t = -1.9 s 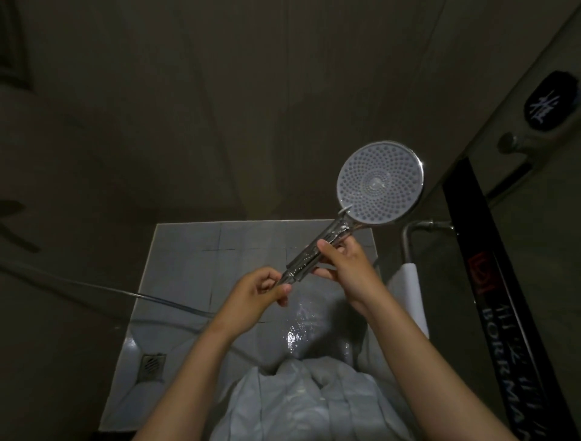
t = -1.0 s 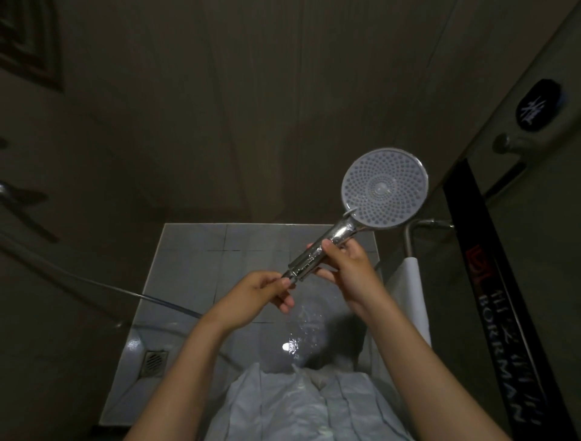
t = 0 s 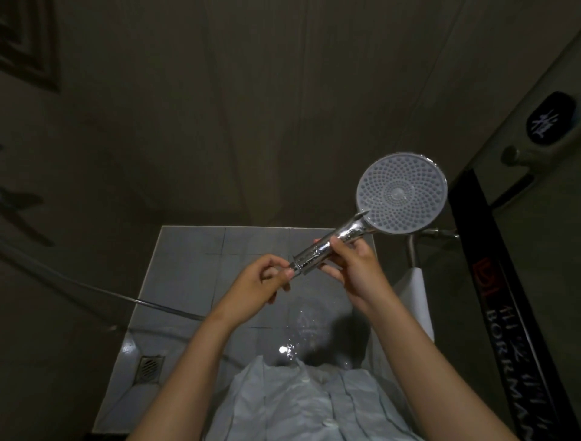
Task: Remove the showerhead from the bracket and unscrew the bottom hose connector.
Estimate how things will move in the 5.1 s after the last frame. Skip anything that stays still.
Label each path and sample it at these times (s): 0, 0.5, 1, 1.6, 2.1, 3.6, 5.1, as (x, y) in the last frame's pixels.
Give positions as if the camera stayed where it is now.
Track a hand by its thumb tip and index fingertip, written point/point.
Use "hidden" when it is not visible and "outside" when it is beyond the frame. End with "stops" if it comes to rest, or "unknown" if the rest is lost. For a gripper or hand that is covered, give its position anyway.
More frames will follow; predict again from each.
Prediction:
flexible metal shower hose with chrome connector: (162, 308) (169, 297) (160, 304) (157, 306) (156, 309) stops
left hand: (290, 272)/(291, 271) (288, 262)/(288, 274) (290, 274)/(276, 270) (291, 275)/(283, 279) (287, 273)/(279, 283) (292, 278)/(284, 279) (286, 278)/(276, 277)

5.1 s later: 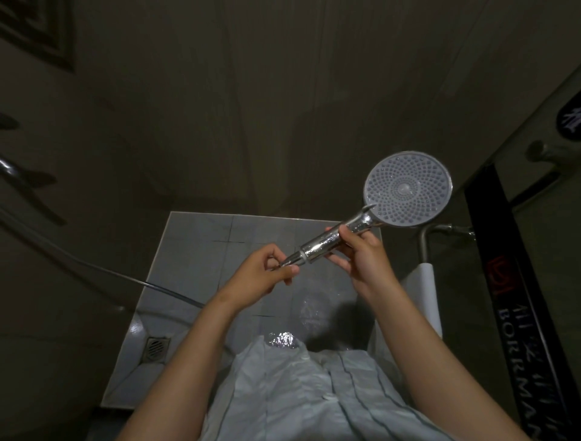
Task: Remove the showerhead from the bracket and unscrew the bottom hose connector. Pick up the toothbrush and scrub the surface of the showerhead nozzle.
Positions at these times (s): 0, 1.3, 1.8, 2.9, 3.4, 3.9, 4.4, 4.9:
chrome handheld showerhead with round gray face: (386, 203) (391, 205) (392, 203) (398, 181) (372, 170) (348, 153) (312, 85) outside
flexible metal shower hose with chrome connector: (165, 291) (167, 292) (170, 288) (162, 291) (164, 286) (170, 289) (161, 265) (149, 263)
left hand: (296, 267)/(286, 265) (297, 260)/(296, 271) (301, 266)/(293, 263) (258, 233)/(269, 263) (276, 227)/(290, 251) (303, 246)/(290, 244) (305, 195)/(290, 190) (320, 115)/(297, 110)
right hand: (339, 225)/(337, 222) (345, 227)/(345, 225) (343, 224)/(342, 221) (350, 211)/(352, 207) (327, 210)/(328, 205) (317, 199)/(311, 194) (296, 151)/(294, 128) (312, 82)/(296, 92)

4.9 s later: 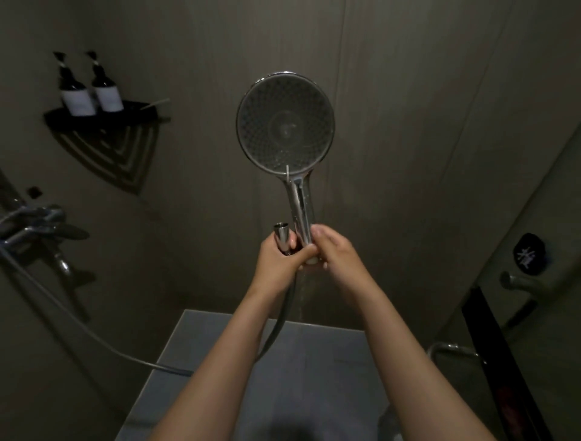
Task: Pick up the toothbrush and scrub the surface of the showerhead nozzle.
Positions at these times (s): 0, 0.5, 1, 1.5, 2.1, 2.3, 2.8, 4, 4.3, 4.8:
chrome handheld showerhead with round gray face: (290, 155) (281, 152) (205, 143) (149, 133) (110, 116) (115, 110) (105, 81) (93, 68) (93, 57) (114, 63)
flexible metal shower hose with chrome connector: (168, 369) (148, 361) (136, 343) (57, 348) (103, 314) (113, 300) (160, 211) (140, 172) (130, 150) (118, 108)
left hand: (316, 249)/(297, 248) (300, 243)/(281, 242) (245, 228)/(228, 232) (189, 219)/(172, 221) (147, 199)/(123, 202) (141, 192)/(121, 192) (147, 149)/(135, 150) (131, 122)/(128, 122) (129, 108)/(126, 106) (137, 109)/(133, 105)
right hand: (310, 227)/(299, 232) (293, 250)/(276, 249) (232, 249)/(219, 241) (176, 235)/(168, 228) (136, 211)/(129, 205) (131, 199)/(124, 194) (142, 161)/(134, 156) (130, 133)/(122, 133) (154, 106)/(161, 106) (163, 96)/(158, 96)

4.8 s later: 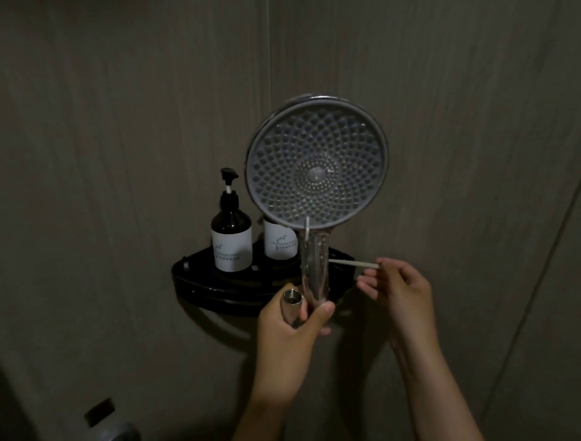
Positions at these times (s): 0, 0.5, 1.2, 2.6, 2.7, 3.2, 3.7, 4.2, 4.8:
chrome handheld showerhead with round gray face: (315, 202) (311, 221) hidden hidden hidden hidden hidden hidden hidden
flexible metal shower hose with chrome connector: (291, 305) outside hidden hidden hidden hidden hidden hidden hidden
white toothbrush with dark bristles: (356, 264) (388, 307) outside hidden hidden hidden hidden hidden hidden
left hand: (330, 304)/(329, 313) (357, 369)/(334, 388) unknown
right hand: (383, 258)/(373, 259) (433, 318)/(425, 317) unknown

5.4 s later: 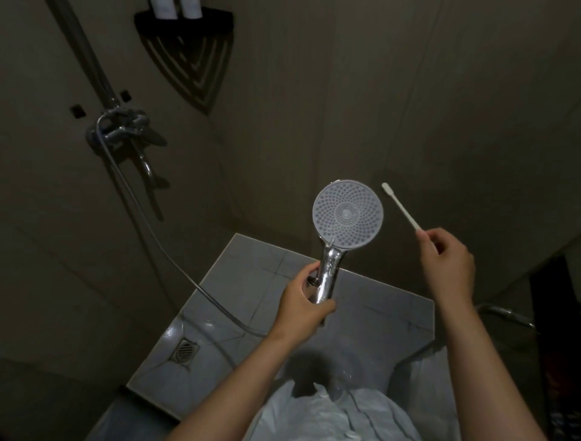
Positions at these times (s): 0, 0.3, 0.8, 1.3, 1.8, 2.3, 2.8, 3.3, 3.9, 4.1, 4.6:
chrome handheld showerhead with round gray face: (342, 233) (340, 233) (331, 231) (331, 231) (327, 225) (314, 222) (317, 224) (318, 224) (296, 212) (307, 221) (305, 225)
white toothbrush with dark bristles: (405, 212) (373, 228) (397, 219) (383, 228) (363, 230) (381, 227) (359, 237) (362, 227) (371, 240) (341, 230) (346, 254)
left hand: (334, 305)/(326, 262) (331, 305)/(323, 261) (327, 303)/(318, 263) (327, 301)/(316, 261) (327, 296)/(314, 258) (322, 292)/(306, 255) (324, 293)/(306, 255) (325, 296)/(306, 255) (308, 283)/(291, 247) (316, 292)/(298, 252) (314, 294)/(297, 254)
right hand: (420, 230)/(413, 239) (390, 243)/(389, 256) (410, 241)/(404, 251) (403, 244)/(400, 257) (378, 246)/(379, 261) (394, 248)/(389, 260) (372, 253)/(370, 265) (375, 248)/(371, 259) (384, 259)/(379, 271) (356, 248)/(357, 264) (365, 266)/(363, 280)

